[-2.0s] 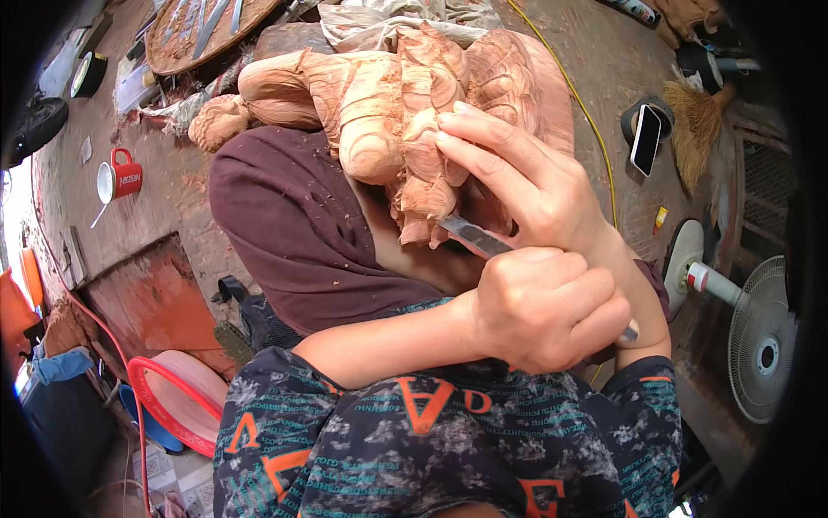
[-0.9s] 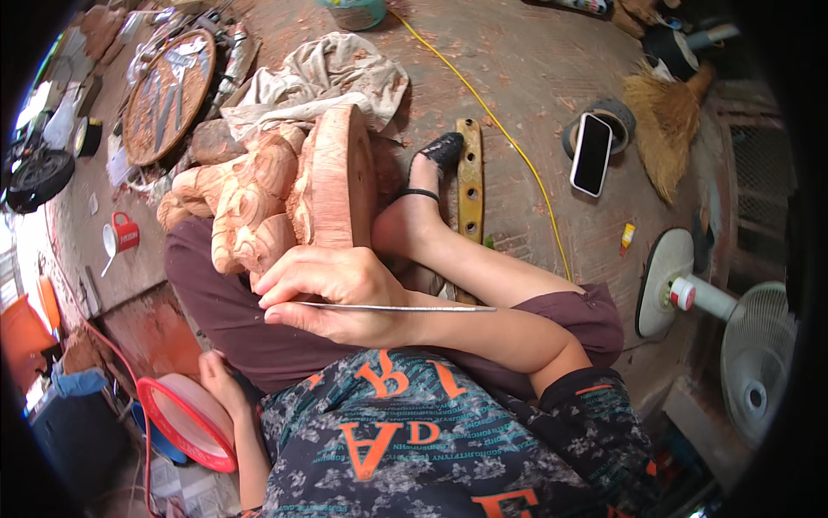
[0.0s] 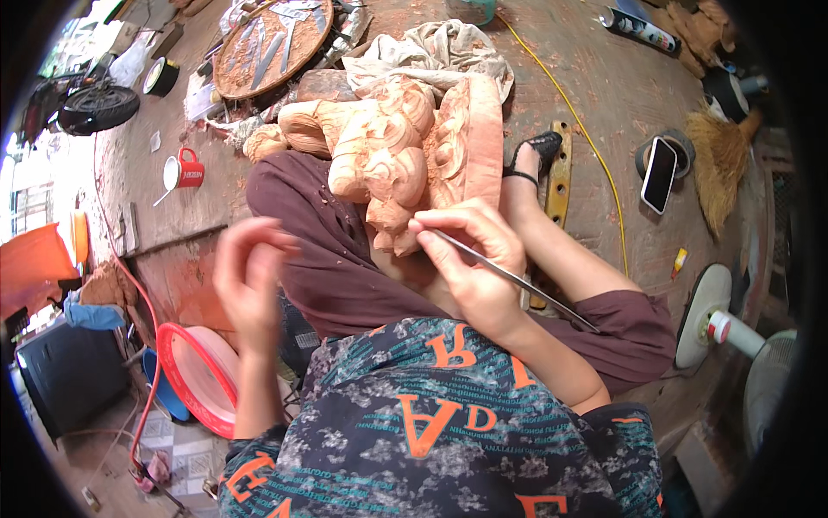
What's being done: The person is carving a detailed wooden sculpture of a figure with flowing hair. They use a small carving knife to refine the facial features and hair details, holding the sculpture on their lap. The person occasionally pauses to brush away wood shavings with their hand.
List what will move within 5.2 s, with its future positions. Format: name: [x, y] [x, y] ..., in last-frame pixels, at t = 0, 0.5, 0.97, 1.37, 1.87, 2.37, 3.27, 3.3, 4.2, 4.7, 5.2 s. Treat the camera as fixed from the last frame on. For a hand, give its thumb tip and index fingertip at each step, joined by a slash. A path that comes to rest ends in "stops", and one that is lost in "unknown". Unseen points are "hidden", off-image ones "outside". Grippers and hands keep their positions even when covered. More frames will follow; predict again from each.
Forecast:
flat steel carving chisel: [507, 276] [401, 310] [340, 296] [337, 302] [321, 292] [320, 289] [313, 288] [322, 289] [319, 272] [312, 254] [298, 248]
left hand: [274, 244]/[272, 223] [422, 332]/[414, 319] [368, 275]/[381, 260] [362, 273]/[376, 257] [358, 263]/[370, 256] [355, 261]/[363, 256] [360, 261]/[362, 249] [365, 263]/[366, 251] [372, 243]/[371, 235] [369, 232]/[370, 225] [360, 221]/[364, 213]
right hand: [423, 238]/[419, 222] [394, 253]/[403, 250] [389, 238]/[370, 182] [380, 232]/[367, 177] [375, 231]/[359, 175] [372, 232]/[363, 173] [382, 279]/[381, 226] [385, 295]/[383, 245] [373, 308]/[376, 256] [366, 304]/[367, 250] [357, 310]/[365, 240]

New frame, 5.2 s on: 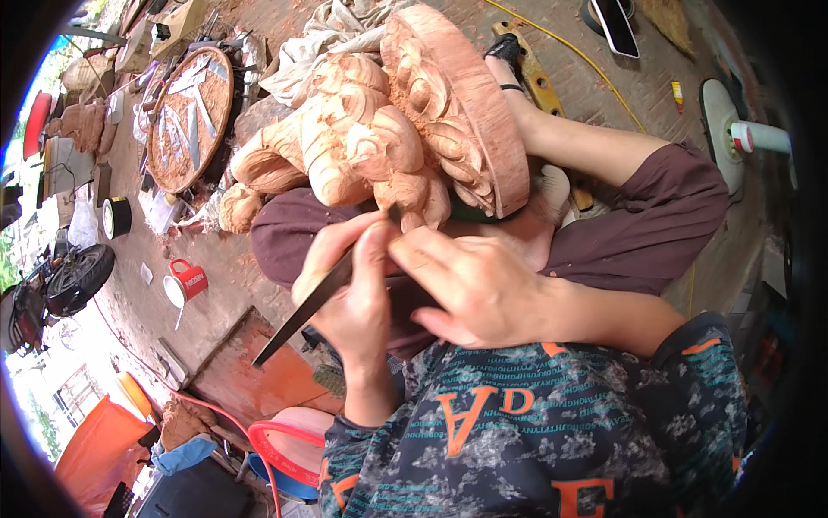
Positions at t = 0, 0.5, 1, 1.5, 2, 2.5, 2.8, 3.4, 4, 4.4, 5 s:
flat steel carving chisel: [327, 286] [329, 297] [346, 290] [341, 272] [325, 271] [311, 275] [311, 279] [348, 284] [354, 282] [365, 287] [357, 256]
carved wooden figure sculpture: [375, 132] [376, 131] [373, 133] [372, 136] [367, 137] [362, 135] [363, 136] [366, 136] [366, 129] [365, 129] [365, 107]
left hand: [375, 220]/[375, 209] [367, 240]/[364, 231] [377, 248]/[374, 238] [383, 221]/[386, 210] [373, 213]/[379, 203] [359, 215]/[364, 207] [363, 217]/[368, 207] [387, 230]/[389, 220] [361, 243]/[385, 224] [374, 246]/[401, 240] [362, 199]/[396, 196]
right hand: [424, 314]/[393, 237] [416, 295]/[386, 248] [428, 296]/[394, 253] [430, 295]/[402, 236] [433, 296]/[391, 227] [421, 295]/[376, 224] [421, 296]/[378, 224] [427, 294]/[396, 239] [427, 265]/[388, 192] [443, 243]/[387, 205] [439, 201]/[386, 167]

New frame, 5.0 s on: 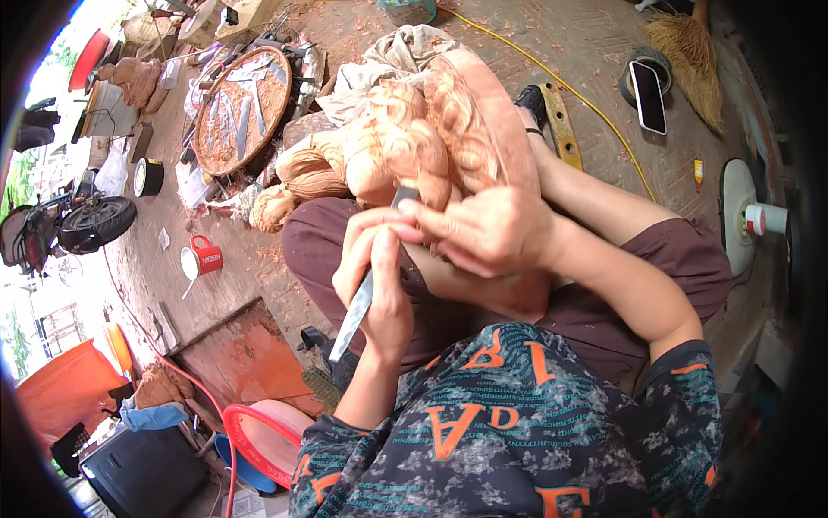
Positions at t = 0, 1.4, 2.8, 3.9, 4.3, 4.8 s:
flat steel carving chisel: [371, 273] [389, 301] [359, 295] [363, 287] [355, 275] [344, 294]
carved wooden figure sculpture: [404, 149] [395, 173] [395, 160] [396, 166] [397, 163] [398, 170]
left hand: [385, 228]/[413, 232] [408, 261]/[425, 265] [386, 252]/[410, 258] [379, 255]/[401, 245] [380, 229]/[402, 229] [375, 251]/[391, 252]
right hand: [449, 242]/[410, 205] [442, 271]/[417, 236] [441, 257]/[407, 227] [443, 277]/[418, 224] [438, 264]/[407, 215] [442, 284]/[402, 235]

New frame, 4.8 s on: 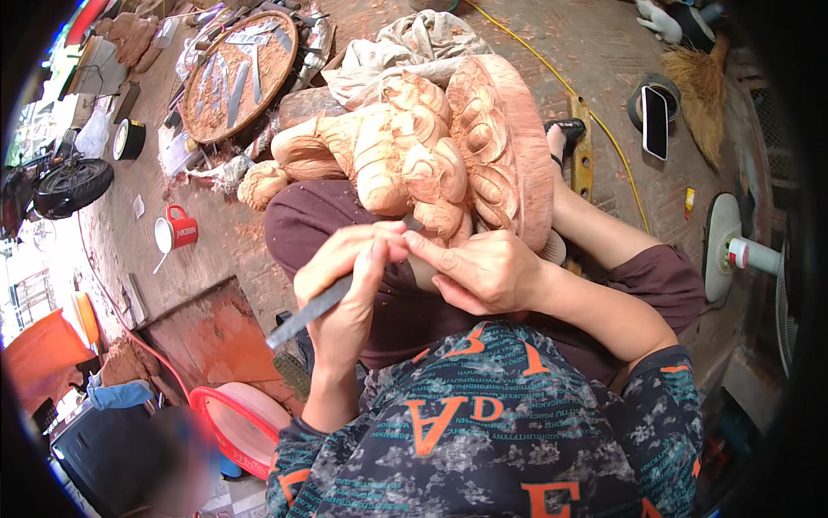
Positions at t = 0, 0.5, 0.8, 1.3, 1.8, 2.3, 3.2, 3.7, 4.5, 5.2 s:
flat steel carving chisel: [345, 285] [346, 290] [348, 289] [355, 297] [352, 275] [335, 278] [365, 227] [381, 237] [348, 240] [362, 194]
carved wooden figure sculpture: [411, 155] [408, 156] [411, 157] [411, 156] [415, 147] [427, 157] [430, 151] [430, 151] [430, 151] [431, 143]
crumpled off-white cloth: [404, 48] [404, 48] [404, 48] [404, 48] [404, 48] [404, 48] [404, 48] [398, 73] [420, 61] [420, 61]
left hand: [384, 241]/[400, 243] [384, 252]/[400, 254] [390, 248]/[404, 251] [389, 257]/[406, 258] [382, 229]/[401, 230] [341, 241]/[366, 239] [388, 184]/[409, 182] [400, 208]/[422, 208] [389, 194]/[401, 192] [431, 147]/[437, 143]
right hand: [442, 279]/[412, 225] [440, 281]/[407, 232] [440, 279]/[410, 232] [439, 283]/[410, 239] [434, 264]/[407, 219] [477, 236]/[538, 195] [561, 103]/[556, 90] [439, 79]/[414, 38] [598, 109]/[600, 87] [465, 236]/[444, 180]

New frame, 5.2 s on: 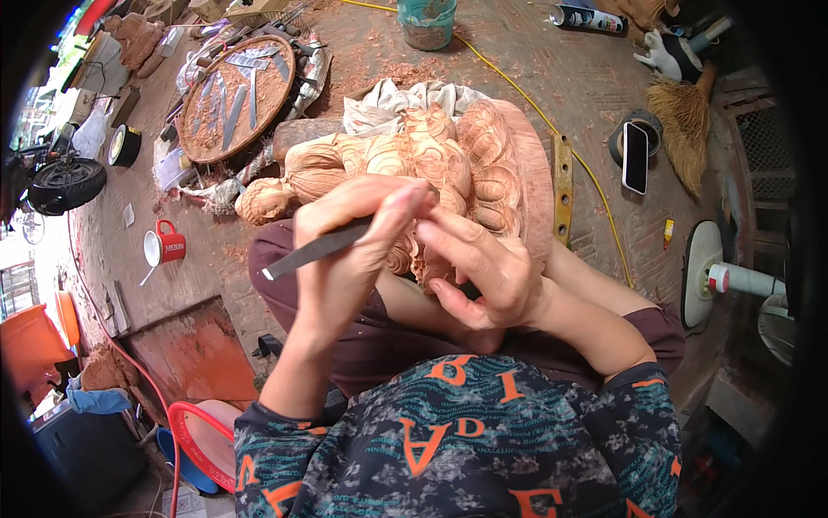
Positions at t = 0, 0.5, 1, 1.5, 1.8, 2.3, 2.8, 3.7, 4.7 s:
flat steel carving chisel: [347, 237] [333, 254] [347, 254] [342, 199] [347, 185] [364, 149] [360, 160] [371, 146] [365, 140]
left hand: [412, 196]/[418, 192] [382, 219]/[396, 219] [388, 220]/[396, 210] [413, 188]/[409, 205] [429, 208]/[419, 195] [433, 183]/[414, 185] [432, 191]/[415, 196] [432, 178]/[415, 181] [424, 171]/[407, 179]
right hand: [441, 277]/[423, 227] [433, 298]/[412, 264] [421, 314]/[431, 226] [395, 289]/[413, 210] [384, 292]/[421, 208] [384, 287]/[421, 199] [384, 293]/[425, 201] [379, 291]/[407, 203] [379, 283]/[404, 196]

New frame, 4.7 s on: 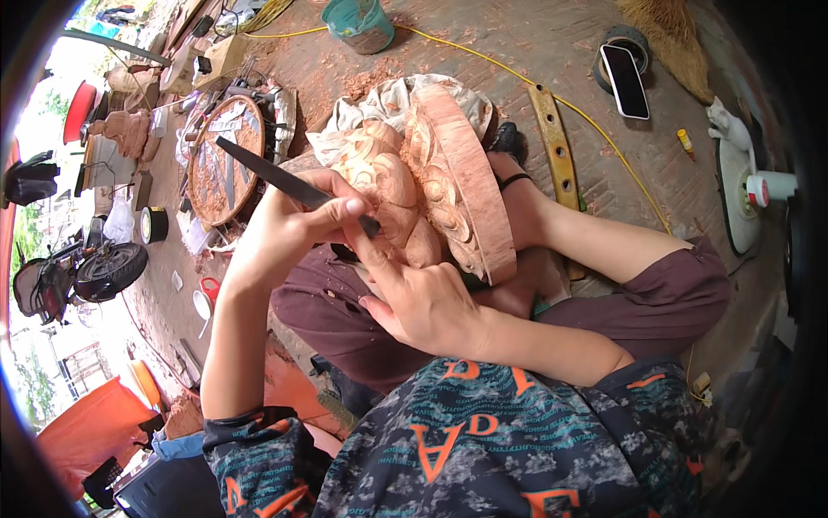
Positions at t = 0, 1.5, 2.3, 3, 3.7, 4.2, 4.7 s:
flat steel carving chisel: [299, 186] [296, 271] [297, 268] [301, 239] [314, 225] [320, 286] [345, 304]
carved wooden figure sculpture: [383, 194] [376, 203] [379, 197] [371, 207] [369, 208] [377, 200] [383, 200]
left hand: [358, 193]/[352, 202] [331, 227]/[355, 224] [344, 228]/[359, 229] [348, 213]/[364, 218] [365, 208]/[375, 213] [363, 248]/[368, 236] [366, 262]/[370, 250]
right hand: [365, 298]/[358, 217] [377, 300]/[354, 232] [382, 293]/[370, 237] [389, 291]/[367, 226] [390, 290]/[377, 224] [389, 296]/[375, 245] [401, 307]/[374, 261]

